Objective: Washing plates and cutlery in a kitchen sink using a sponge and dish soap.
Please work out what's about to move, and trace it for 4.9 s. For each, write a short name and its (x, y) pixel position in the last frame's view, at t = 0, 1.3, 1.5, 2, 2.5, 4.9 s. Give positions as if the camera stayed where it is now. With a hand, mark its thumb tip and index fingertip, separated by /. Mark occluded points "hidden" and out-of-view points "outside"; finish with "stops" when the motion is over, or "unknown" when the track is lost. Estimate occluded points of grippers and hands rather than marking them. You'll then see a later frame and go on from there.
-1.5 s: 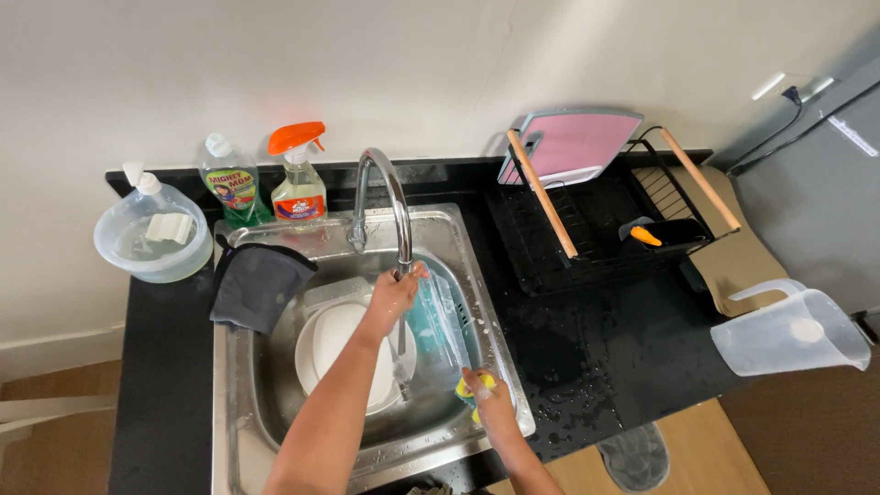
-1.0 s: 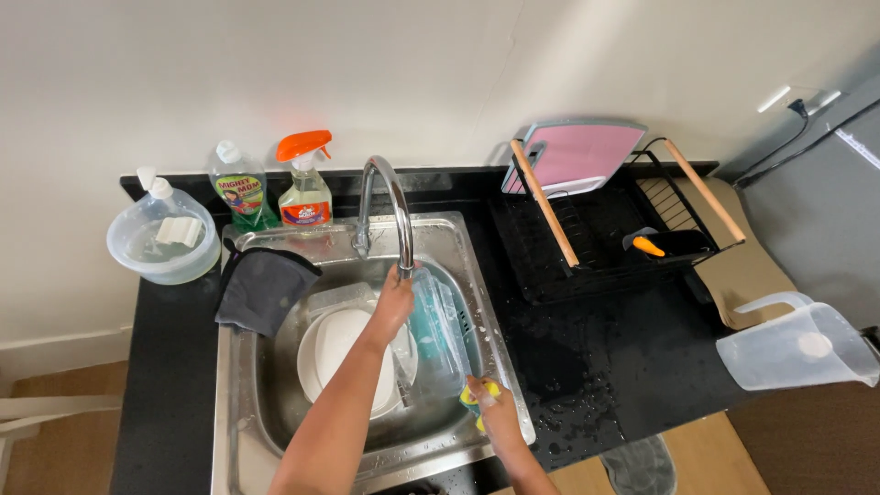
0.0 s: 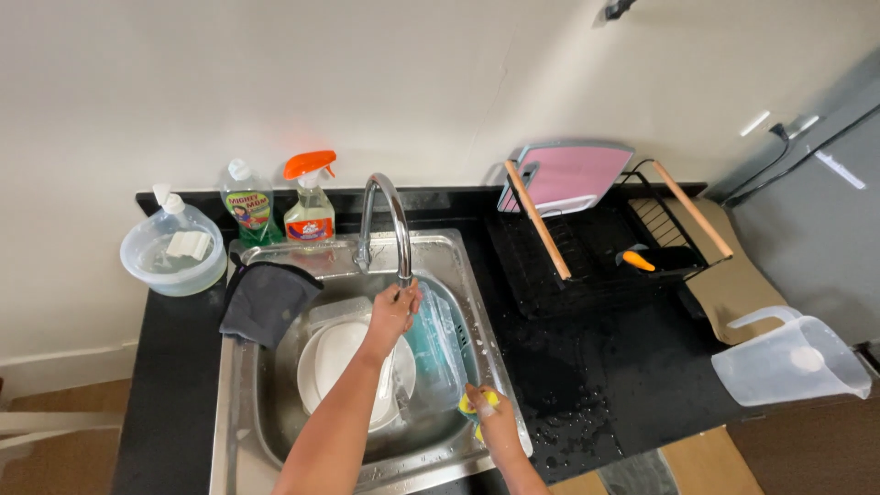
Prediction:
yellow and green sponge: (477, 404) (477, 393) (481, 382) (484, 389) (485, 399) hidden
metal cutlery piece: hidden (429, 329) (431, 328) (394, 350) (380, 344) hidden
left hand: (412, 284)/(416, 300) (415, 295)/(411, 278) (422, 287)/(421, 276) (411, 283)/(415, 302) (414, 285)/(410, 296) (664, 282)/(666, 281)
right hand: (469, 387)/(475, 409) (469, 377)/(473, 394) (471, 365)/(476, 386) (475, 371)/(483, 393) (477, 382)/(482, 405) unknown

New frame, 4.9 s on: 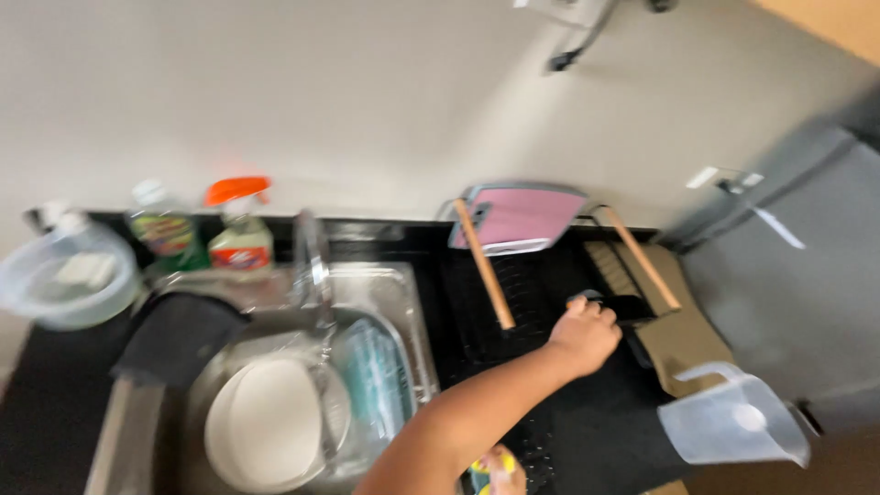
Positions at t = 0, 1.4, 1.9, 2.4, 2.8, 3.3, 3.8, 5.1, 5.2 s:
yellow and green sponge: hidden (82, 260) (72, 283) (239, 321) (317, 359) (373, 402) (348, 400) (346, 386) (342, 387)
metal spoon: (320, 473) (320, 473) (320, 473) (320, 473) (320, 473) (320, 473) (312, 429) (286, 396) (287, 410)

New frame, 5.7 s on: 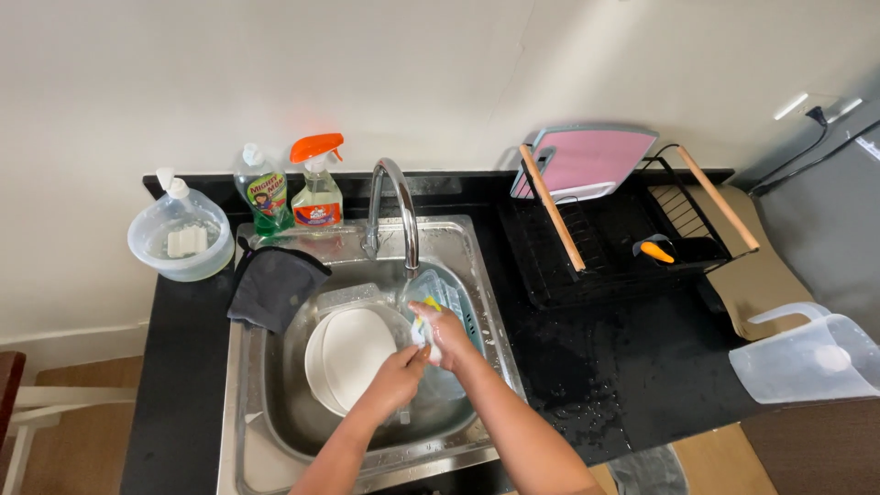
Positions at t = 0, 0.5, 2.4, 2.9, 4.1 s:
yellow and green sponge: (426, 323) (419, 345) (369, 401) (400, 360) (384, 405)
metal spoon: (419, 351) (407, 390) (372, 356) (399, 328) (414, 298)
left hand: (428, 347)/(416, 371) (419, 364)/(410, 370) (394, 338)/(400, 352) (403, 328)/(404, 339) (427, 268)/(429, 270)
right hand: (410, 305)/(413, 313) (395, 352)/(402, 352) (371, 401)/(360, 396) (403, 373)/(391, 359) (377, 413)/(375, 397)

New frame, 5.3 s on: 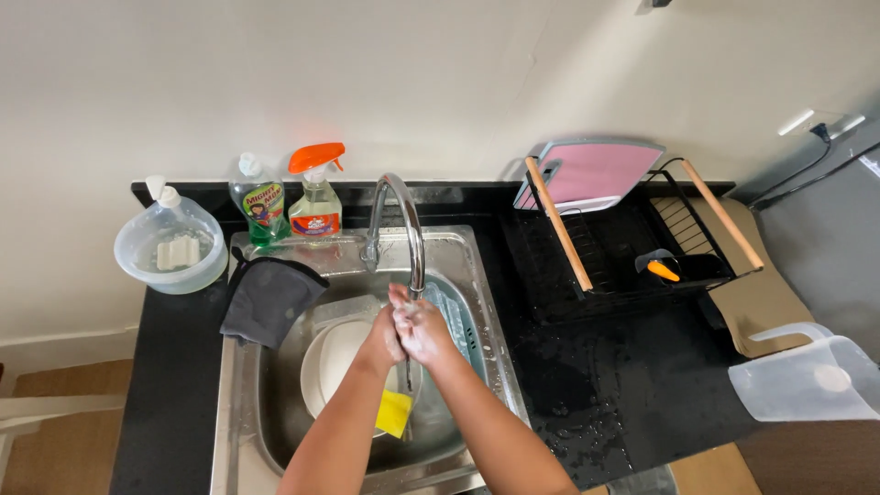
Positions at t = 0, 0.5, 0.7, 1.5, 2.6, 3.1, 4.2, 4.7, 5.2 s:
metal spoon: (407, 355) (409, 354) (412, 356) (427, 364) (408, 313) (445, 271) (403, 309) (419, 318) (405, 296)
left hand: (411, 289)/(421, 309) (408, 278)/(428, 290) (413, 280)/(436, 287) (403, 296)/(423, 296) (407, 316)/(413, 338) (426, 286)/(429, 303) (408, 313)/(407, 313) (421, 330)/(425, 327) (440, 314)/(405, 300)
right hand: (412, 307)/(402, 295) (383, 297)/(378, 301) (389, 284)/(379, 282) (396, 280)/(400, 284) (401, 285)/(399, 279) (445, 245)/(444, 241) (419, 281)/(410, 281) (432, 278)/(426, 289) (411, 260)/(407, 262)

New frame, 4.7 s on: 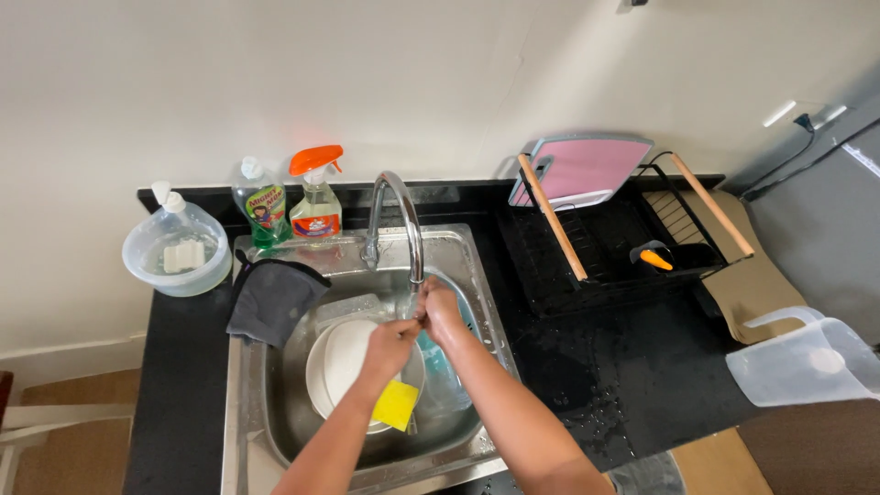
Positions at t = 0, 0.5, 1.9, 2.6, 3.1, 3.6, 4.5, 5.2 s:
metal spoon: (417, 316) (402, 295) (396, 365) (444, 271) (470, 311) (703, 277) (685, 258) hidden
left hand: (419, 327)/(422, 324) (436, 309)/(402, 298) (401, 334)/(409, 344) (437, 286)/(438, 291) (418, 297)/(425, 307) (407, 315)/(413, 314) (411, 317)/(421, 318) (412, 308)/(412, 319)
right hand: (428, 277)/(423, 287) (407, 260)/(403, 262) (396, 327)/(387, 324) (462, 245)/(457, 241) (499, 286)/(487, 278) (761, 252)/(769, 251) (680, 255)/(690, 254) (433, 381)/(423, 371)

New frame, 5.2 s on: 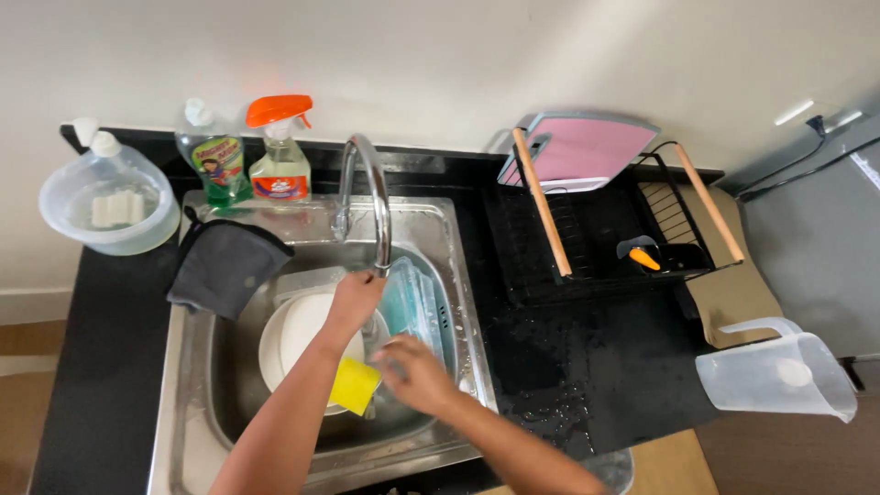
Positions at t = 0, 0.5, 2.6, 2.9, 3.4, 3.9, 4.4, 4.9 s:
yellow and green sponge: (353, 385) (352, 369) (141, 176) (251, 298) (404, 334) (437, 338) (421, 330) (480, 340)
left hand: (379, 285)/(377, 296) (337, 321)/(342, 342) unknown
right hand: (392, 368)/(381, 356) (351, 381)/(344, 341) (170, 188)/(141, 173) (266, 294)/(251, 280) (406, 335)/(385, 317) (449, 316)/(431, 322) (443, 313)/(410, 312) (503, 327)/(473, 321)

